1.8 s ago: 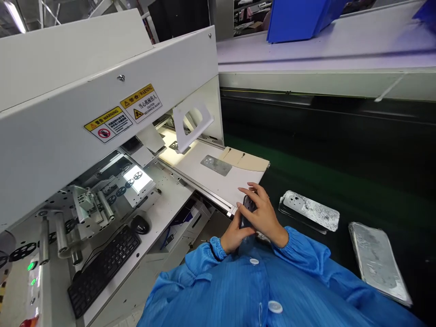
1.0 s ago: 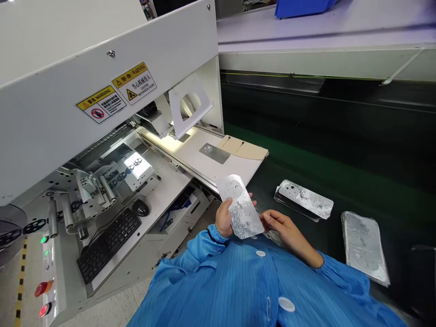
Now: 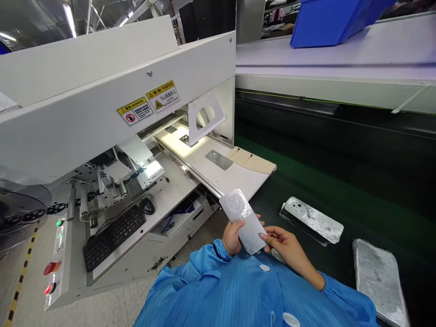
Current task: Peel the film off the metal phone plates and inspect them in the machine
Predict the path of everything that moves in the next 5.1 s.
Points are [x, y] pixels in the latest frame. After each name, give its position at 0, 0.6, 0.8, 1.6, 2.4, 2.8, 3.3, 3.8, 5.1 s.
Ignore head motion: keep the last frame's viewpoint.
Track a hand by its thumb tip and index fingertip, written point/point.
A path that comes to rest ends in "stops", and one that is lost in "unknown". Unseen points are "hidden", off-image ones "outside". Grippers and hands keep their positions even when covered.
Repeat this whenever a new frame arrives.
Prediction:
stack of metal phone plates: [243, 221] [238, 222] [234, 224] [232, 223] [224, 223] [218, 220] stops
silver metal phone plate: hidden [244, 219] [247, 217] [247, 213] [247, 190] [239, 176] [236, 173] stops
left hand: [247, 221]/[256, 216] [243, 218]/[240, 208] [238, 216]/[237, 210] [244, 219]/[240, 209] [230, 218]/[229, 213] [222, 216]/[224, 213] stops
right hand: [260, 235]/[259, 232] [262, 228]/[261, 232] [266, 224]/[267, 228] [252, 231]/[253, 209] [254, 202]/[255, 190] [245, 187]/[246, 175] [237, 188]/[237, 177] [231, 191]/[232, 180] [230, 187]/[232, 176]

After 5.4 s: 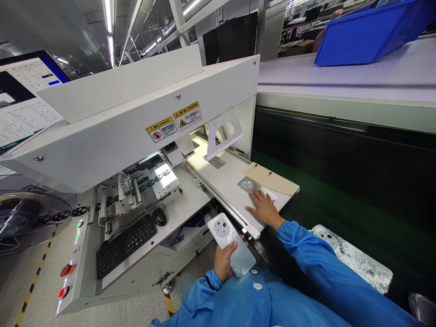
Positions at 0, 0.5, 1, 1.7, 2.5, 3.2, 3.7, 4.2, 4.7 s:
stack of metal phone plates: [231, 244] [233, 246] [233, 247] [260, 247] [259, 258] [260, 260] [259, 259] [258, 257] [257, 256]
left hand: [238, 241]/[238, 235] [238, 242]/[238, 233] [240, 245]/[240, 238] [273, 273]/[269, 237] [267, 267]/[273, 258] [271, 272]/[274, 259] [268, 268]/[273, 259] [265, 265]/[272, 257] [264, 264]/[271, 257]
right hand: [246, 206]/[248, 194] [248, 209]/[251, 198] [247, 210]/[248, 199] [263, 239]/[262, 219] [268, 269]/[260, 252] [270, 272]/[259, 258] [268, 270]/[257, 257] [266, 268]/[256, 257] [264, 267]/[254, 255]

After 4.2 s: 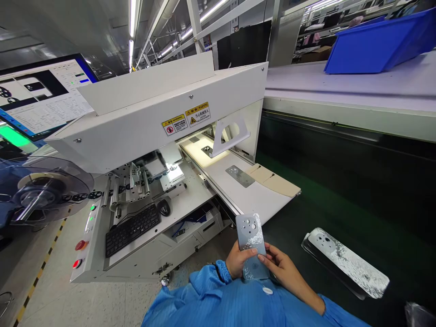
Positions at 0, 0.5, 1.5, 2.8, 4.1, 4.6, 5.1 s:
stack of metal phone plates: [253, 245] [252, 245] [251, 245] [235, 240] [230, 236] stops
silver metal phone plate: hidden hidden hidden [251, 241] [256, 196] [255, 190] [254, 189]
left hand: [258, 251]/[266, 246] [258, 250]/[265, 246] [256, 250]/[263, 244] [244, 237]/[241, 229] [234, 233]/[238, 229] stops
right hand: [259, 255]/[251, 247] [258, 254]/[250, 246] [258, 254]/[250, 245] [261, 246]/[266, 255] [245, 210]/[248, 202] [244, 203]/[248, 196] [243, 202]/[248, 195]

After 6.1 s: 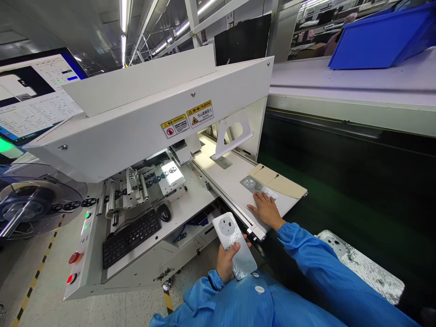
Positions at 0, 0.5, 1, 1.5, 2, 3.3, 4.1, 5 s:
silver metal phone plate: [258, 189] [256, 188] [254, 186] [252, 184] [254, 183] [248, 178] stops
right hand: [248, 204]/[252, 195] [248, 204]/[251, 194] [248, 203]/[252, 194] [246, 203]/[250, 193] [246, 203]/[250, 193] [240, 197]/[245, 187] [239, 196]/[244, 186] [244, 200]/[244, 195]

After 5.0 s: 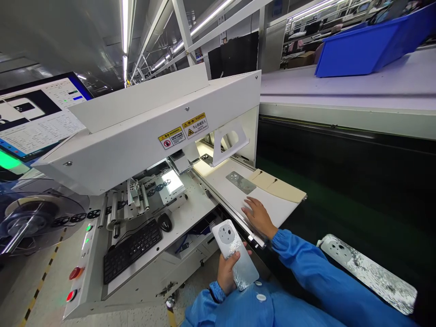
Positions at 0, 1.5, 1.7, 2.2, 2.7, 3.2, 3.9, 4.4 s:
stack of metal phone plates: [235, 253] [244, 257] [244, 256] [246, 258] [246, 257] [241, 256] [239, 253] [237, 253]
silver metal phone plate: hidden [259, 251] [260, 251] [263, 252] [264, 248] [261, 205] [256, 199] [256, 196]
left hand: [237, 250]/[239, 240] [257, 254]/[253, 242] [255, 252]/[252, 240] [254, 251]/[252, 239] [253, 252]/[251, 241] [247, 252]/[247, 245] [244, 250]/[244, 242] [243, 250]/[243, 242]
right hand: [243, 207]/[243, 201] [264, 272]/[265, 251] [265, 270]/[265, 249] [266, 270]/[267, 251] [268, 264]/[268, 247] [265, 216]/[266, 206] [250, 218]/[252, 207] [250, 214]/[253, 203]

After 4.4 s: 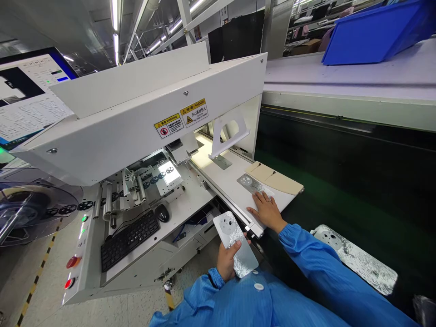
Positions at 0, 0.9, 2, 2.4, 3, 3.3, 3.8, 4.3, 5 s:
stack of metal phone plates: [235, 243] [234, 245] [243, 244] [250, 247] [245, 254] stops
silver metal phone plate: [255, 188] [250, 183] [245, 182] stops
left hand: [241, 240]/[240, 232] [239, 241]/[239, 231] [238, 237]/[248, 234] [248, 240]/[252, 236] [250, 246]/[248, 240] [255, 250]/[250, 241] [253, 247]/[249, 239] [256, 249]/[251, 239] [253, 250]/[248, 237]
right hand: [248, 206]/[251, 195] [247, 204]/[251, 193] [259, 238]/[254, 237] [266, 247]/[261, 250] [266, 252]/[266, 260] [267, 251]/[264, 256] [269, 248]/[263, 247] [270, 247]/[269, 242] [260, 260]/[260, 241]

